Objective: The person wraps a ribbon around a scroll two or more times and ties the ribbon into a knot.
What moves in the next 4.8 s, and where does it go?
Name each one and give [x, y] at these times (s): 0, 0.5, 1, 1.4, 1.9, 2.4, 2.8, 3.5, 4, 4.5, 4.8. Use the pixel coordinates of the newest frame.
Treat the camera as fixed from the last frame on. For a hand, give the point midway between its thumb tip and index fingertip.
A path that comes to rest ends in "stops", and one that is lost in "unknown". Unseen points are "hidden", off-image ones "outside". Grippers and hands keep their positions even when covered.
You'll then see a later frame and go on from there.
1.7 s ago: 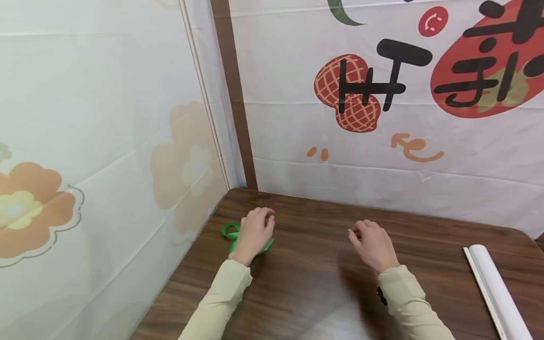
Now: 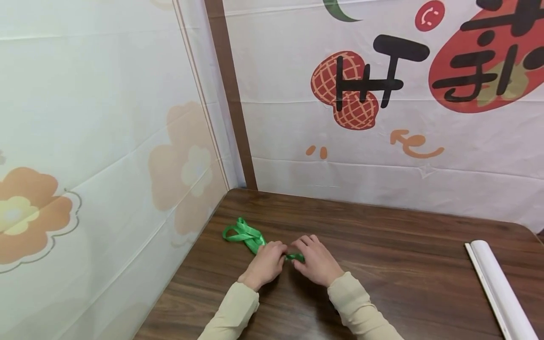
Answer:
green satin ribbon: [250, 237] [258, 242] [268, 244] [265, 242] [283, 259] [290, 260] [293, 259] [297, 256] [312, 256] stops
left hand: [275, 257] [283, 264] [268, 263] [263, 262] [266, 265] [268, 264] [266, 263] [246, 251] [235, 248] [226, 248] [225, 247]
right hand: [281, 253] [295, 259] [322, 263] [346, 268] [362, 275] [349, 283] [357, 285] [378, 287] [390, 288] [399, 287] [401, 286]

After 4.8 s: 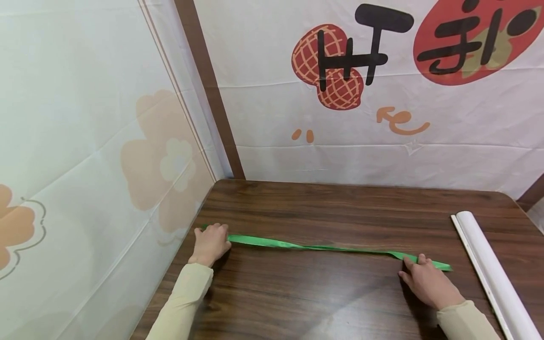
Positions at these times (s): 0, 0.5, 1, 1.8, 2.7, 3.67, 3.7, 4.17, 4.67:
left hand: [214, 242] [209, 232] [187, 226] [226, 240] [231, 245] [214, 241] [213, 240] stops
right hand: [391, 265] [395, 264] [397, 264] [390, 264] [398, 254] [419, 250] [420, 250] [422, 251] [423, 248]

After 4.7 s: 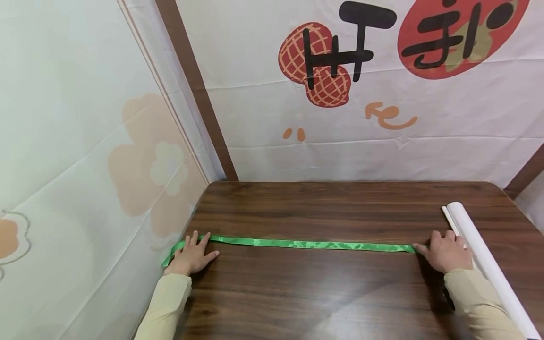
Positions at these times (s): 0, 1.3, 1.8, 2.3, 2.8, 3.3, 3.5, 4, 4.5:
white rolled scroll: [483, 258] [480, 257] [482, 256] [447, 243] [412, 230] [351, 238] [336, 241] [324, 247] [317, 248]
left hand: [203, 243] [235, 249] [235, 249] [235, 249] [236, 249] [236, 249] [236, 249] [237, 259] [237, 259]
right hand: [416, 241] [476, 273] [478, 273] unknown

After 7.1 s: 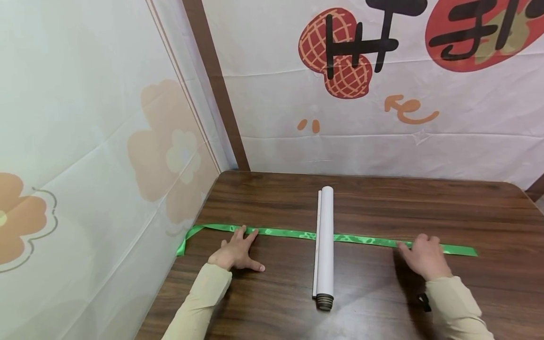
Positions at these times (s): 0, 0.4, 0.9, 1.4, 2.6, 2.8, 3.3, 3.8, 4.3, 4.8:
green satin ribbon: [311, 235] [311, 235] [312, 235] [311, 236] [337, 238] [338, 238] [338, 236] [341, 238] [340, 237] [324, 238]
right hand: [399, 244] [429, 248] [430, 251] unknown

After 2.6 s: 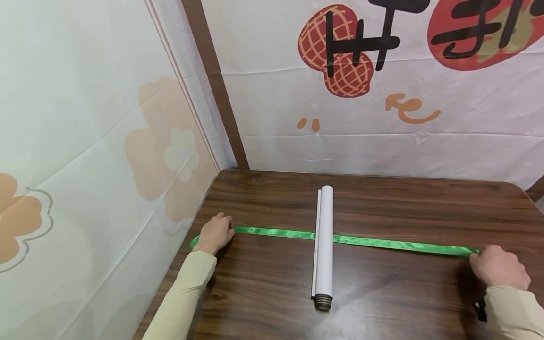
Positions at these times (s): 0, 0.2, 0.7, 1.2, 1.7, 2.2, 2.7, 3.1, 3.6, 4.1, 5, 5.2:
green satin ribbon: [337, 239] [338, 239] [338, 237] [340, 239] [340, 238] [324, 239] [320, 240] [312, 234] [325, 230] [321, 223] [299, 231] [298, 230]
left hand: [220, 230] [218, 228] [216, 227] [224, 224] [274, 208] [301, 208] [297, 218] [271, 208] [235, 204] [224, 206] [218, 216] [218, 216]
right hand: [469, 262] [476, 260] [477, 231] [433, 194] [346, 208] [308, 226] [303, 226] [316, 229] [335, 235] [325, 236] [306, 237] [306, 236]

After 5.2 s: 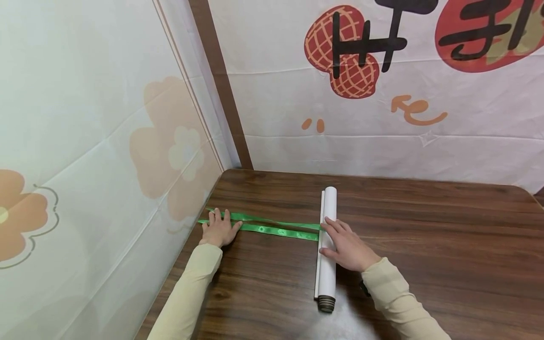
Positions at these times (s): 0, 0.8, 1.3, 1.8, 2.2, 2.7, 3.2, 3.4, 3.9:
green satin ribbon: [302, 230] [303, 230] [309, 228] [311, 225] [312, 226] [307, 229] [327, 226] [336, 224] [327, 230]
left hand: [222, 215] [227, 220] [230, 227] [233, 229] [235, 244] [273, 230] [316, 241] [317, 246] [318, 260]
right hand: [310, 236] [311, 237] [317, 233] [323, 228] [324, 231] [311, 235] [316, 221] [327, 218] [353, 214]

